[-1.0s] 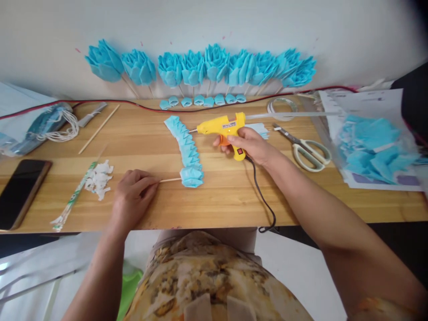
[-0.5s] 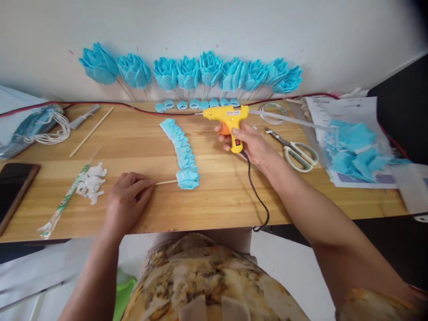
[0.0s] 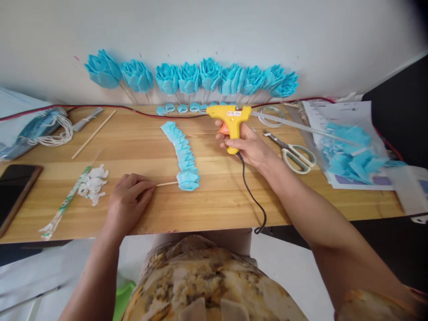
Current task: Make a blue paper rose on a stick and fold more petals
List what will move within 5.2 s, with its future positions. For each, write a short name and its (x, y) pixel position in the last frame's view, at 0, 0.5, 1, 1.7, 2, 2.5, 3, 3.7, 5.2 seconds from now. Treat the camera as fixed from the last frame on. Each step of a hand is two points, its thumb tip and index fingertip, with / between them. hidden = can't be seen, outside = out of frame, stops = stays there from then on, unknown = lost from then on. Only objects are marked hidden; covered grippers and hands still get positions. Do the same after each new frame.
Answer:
yellow hot glue gun: (231, 117) (243, 117) (257, 112) (252, 103) (245, 110) (246, 110) (248, 110) hidden (309, 156)
right hand: (225, 143)/(224, 129) (223, 144)/(220, 122) (228, 139)/(225, 111) (230, 137)/(229, 116) (227, 140)/(224, 118) (225, 138)/(224, 111) (225, 142)/(223, 114) unknown

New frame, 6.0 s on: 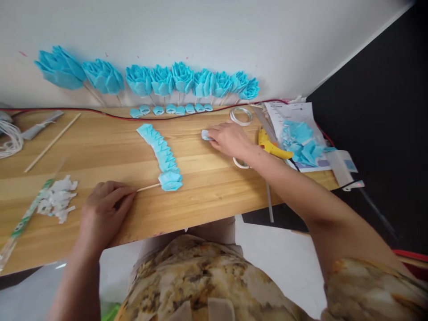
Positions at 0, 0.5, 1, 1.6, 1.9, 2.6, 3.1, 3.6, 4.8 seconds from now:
yellow hot glue gun: (269, 145) (269, 145) (269, 145) (268, 146) (267, 144) (266, 145) (255, 150) stops
blue paper rose with petal strip on a stick: (171, 181) (171, 181) (170, 180) (169, 180) (169, 180) (168, 180) (167, 181) (171, 182) (174, 190)
white-handled scissors: (239, 161) (243, 150) (223, 158) stops
small pale blue paper rectangles: (209, 135) (200, 144) stops
right hand: (211, 141)/(209, 141) (246, 149)/(245, 142) (224, 167)/(222, 150) (280, 153)/(279, 147) (279, 154)/(276, 147) (275, 155)/(272, 148) (278, 150)/(268, 143) (194, 160)/(178, 159) (189, 164)/(177, 173)

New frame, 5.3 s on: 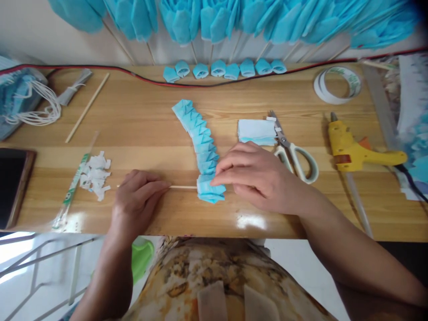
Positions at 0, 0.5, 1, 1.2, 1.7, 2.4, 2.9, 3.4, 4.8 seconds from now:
blue paper rose with petal strip on a stick: (211, 187) (212, 185) (210, 181) (210, 181) (210, 179) (209, 176) (211, 178) (206, 189) (206, 196)
left hand: (163, 186)/(169, 187) (163, 185)/(169, 186) (162, 184)/(169, 186) (162, 183)/(168, 185) (162, 183)/(168, 184) (167, 185)/(171, 180) (171, 184)/(179, 184) (166, 192)/(176, 192) (166, 190)/(176, 189)
right hand: (232, 175)/(212, 189) (231, 171)/(213, 181) (238, 163)/(214, 173) (239, 165)/(214, 177) (241, 163)/(218, 176) (217, 182)/(211, 179) (224, 172)/(213, 170) (236, 131)/(221, 117) (209, 115)/(219, 113)

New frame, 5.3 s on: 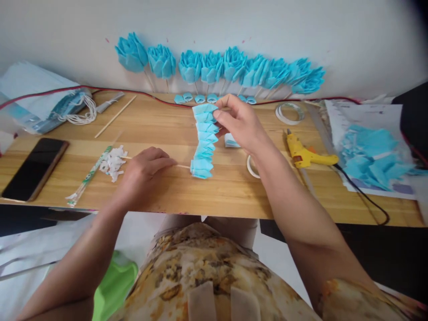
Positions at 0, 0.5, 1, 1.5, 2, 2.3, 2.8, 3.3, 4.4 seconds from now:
blue paper rose with petal strip on a stick: (201, 168) (202, 126) (201, 130) (200, 130) (200, 132) (200, 131) (199, 131) (198, 130) (195, 141)
left hand: (170, 163)/(176, 165) (175, 121)/(177, 125) (174, 124)/(177, 128) (174, 125)/(176, 129) (174, 127)/(177, 131) (173, 127)/(177, 131) (168, 127)/(176, 129) (163, 128)/(178, 126) (172, 135)/(177, 140)
right hand: (209, 110)/(214, 112) (217, 73)/(223, 75) (211, 93)/(215, 94) (204, 99)/(208, 100) (202, 99)/(207, 100) (200, 103)/(204, 104) (199, 104)/(205, 104) (199, 105)/(205, 106) (197, 125)/(200, 123)

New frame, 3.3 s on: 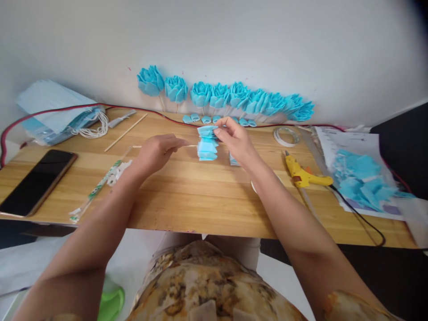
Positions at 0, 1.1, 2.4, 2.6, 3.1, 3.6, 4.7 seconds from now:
blue paper rose with petal strip on a stick: (207, 150) (203, 159) (201, 165) stops
left hand: (173, 146)/(187, 144) (181, 153)/(184, 157) (198, 157)/(196, 154) (197, 156)/(196, 154) (196, 156)/(196, 154) (196, 153)/(196, 155) (198, 158)/(196, 162)
right hand: (211, 129)/(215, 129) (206, 145)/(209, 143) (206, 154)/(206, 152) (210, 153)/(205, 148) (213, 158)/(199, 162) (214, 158)/(199, 162) (216, 158)/(202, 162)

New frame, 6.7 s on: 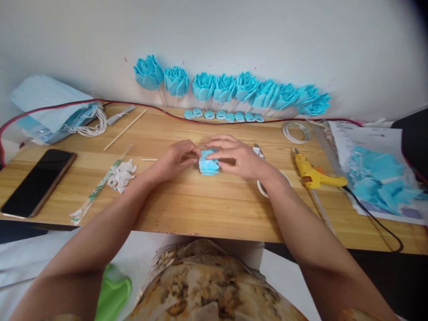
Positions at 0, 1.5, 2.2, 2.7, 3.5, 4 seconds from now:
blue paper rose with petal strip on a stick: (209, 163) (209, 140) (208, 143) (207, 144) (201, 132) (208, 140)
left hand: (199, 159)/(199, 159) (202, 155)/(200, 153) (201, 155)/(188, 161) (200, 154)/(187, 164) (192, 145)/(185, 155) (197, 151)/(192, 159)
right hand: (218, 161)/(205, 161) (206, 154)/(222, 114) (202, 157)/(218, 114) (202, 156)/(220, 114) (217, 146)/(218, 140) (205, 156)/(220, 111)

